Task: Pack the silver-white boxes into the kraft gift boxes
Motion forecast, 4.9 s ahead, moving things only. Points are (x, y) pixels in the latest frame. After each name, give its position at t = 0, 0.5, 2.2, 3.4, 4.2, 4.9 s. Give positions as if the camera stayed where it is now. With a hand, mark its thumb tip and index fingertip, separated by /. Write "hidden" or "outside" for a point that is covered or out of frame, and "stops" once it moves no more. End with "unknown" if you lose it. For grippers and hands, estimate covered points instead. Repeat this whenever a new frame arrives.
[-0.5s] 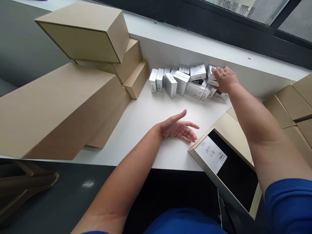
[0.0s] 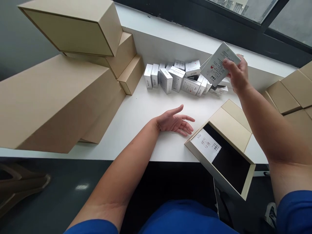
silver-white box: hidden hidden (195, 142) (213, 153) (209, 141) (209, 143)
pair of silver-white boxes: hidden hidden hidden (274, 192) (233, 170) (245, 191)
left hand: (184, 106)/(195, 123) (189, 121)/(202, 117) (204, 151)/(206, 133) (219, 166)/(214, 140) (206, 160)/(205, 145) (206, 161)/(205, 146)

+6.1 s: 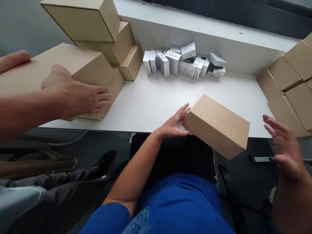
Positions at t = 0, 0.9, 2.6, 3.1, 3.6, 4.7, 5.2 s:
kraft gift box: (217, 125) (179, 118) (117, 95) (113, 95) (109, 96) hidden hidden
kraft gift box: hidden hidden hidden hidden hidden outside (279, 103)
left hand: (190, 134)/(189, 102) (154, 119)/(142, 107) (136, 116)/(98, 108) unknown
right hand: (263, 148)/(265, 119) (190, 144)/(210, 108) (137, 135)/(137, 111) (137, 135)/(137, 112) (138, 134)/(137, 115) unknown

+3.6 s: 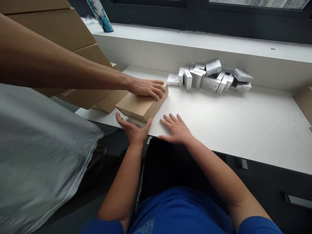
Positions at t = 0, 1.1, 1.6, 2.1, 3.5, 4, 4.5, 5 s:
kraft gift box: hidden outside outside (263, 131) (148, 111) (154, 119) stops
silver-white box: (181, 76) (181, 76) (181, 76) (181, 76) (181, 76) (181, 76) (181, 76) (182, 70)
left hand: (151, 121)/(120, 112) (182, 94)/(172, 83) unknown

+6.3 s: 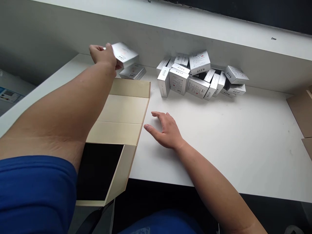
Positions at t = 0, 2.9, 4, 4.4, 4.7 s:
silver-white box: (124, 55) (101, 168) stops
silver-white box: (164, 82) (164, 82) (159, 102) (162, 106) (162, 106)
right hand: (144, 126)/(149, 115) (167, 110)/(189, 98) (162, 112)/(181, 98) (163, 114)/(179, 100) (162, 114)/(179, 99)

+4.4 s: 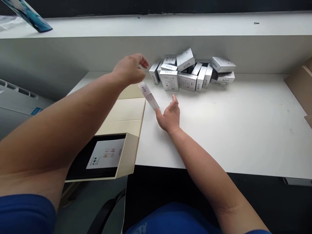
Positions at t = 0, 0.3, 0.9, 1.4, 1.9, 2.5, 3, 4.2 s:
silver-white box: (149, 96) (149, 96) (149, 96) (149, 96) (140, 113) (100, 120) (104, 132) (126, 108)
silver-white box: hidden hidden (161, 94) (163, 94) (134, 106) (120, 98) (127, 105) (148, 96)
left hand: (146, 77)/(150, 69) (178, 83)/(170, 69) (168, 86)/(163, 76) (165, 105)/(162, 88) (132, 120)/(133, 100) (126, 121)/(146, 109) (129, 116)/(154, 113) (145, 115)/(137, 96)
right hand: (158, 109)/(172, 94) (157, 109)/(171, 94) (156, 109)/(170, 94) (154, 107)/(170, 94) (154, 104)/(168, 94) (139, 126)/(157, 92) (137, 123)/(148, 104) (151, 99)/(158, 105)

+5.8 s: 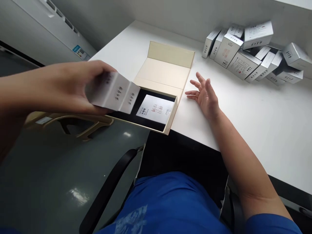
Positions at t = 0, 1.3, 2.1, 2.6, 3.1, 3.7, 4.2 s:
silver-white box: (115, 92) (140, 109) (141, 106) (139, 105) (136, 106) stops
silver-white box: (129, 98) (160, 112) (161, 108) (160, 108) (157, 110) (155, 115) (150, 122)
left hand: (114, 109)/(114, 77) (147, 119)/(149, 102) (142, 112)/(146, 105) (143, 113)/(146, 103) (141, 110)/(149, 100) (138, 114)/(150, 100) (141, 112)/(151, 110)
right hand: (206, 75)/(192, 73) (189, 97)/(188, 82) (188, 98)/(188, 83) (187, 96)/(188, 82) (190, 89)/(194, 76) (193, 86)/(202, 73) (195, 84)/(205, 70)

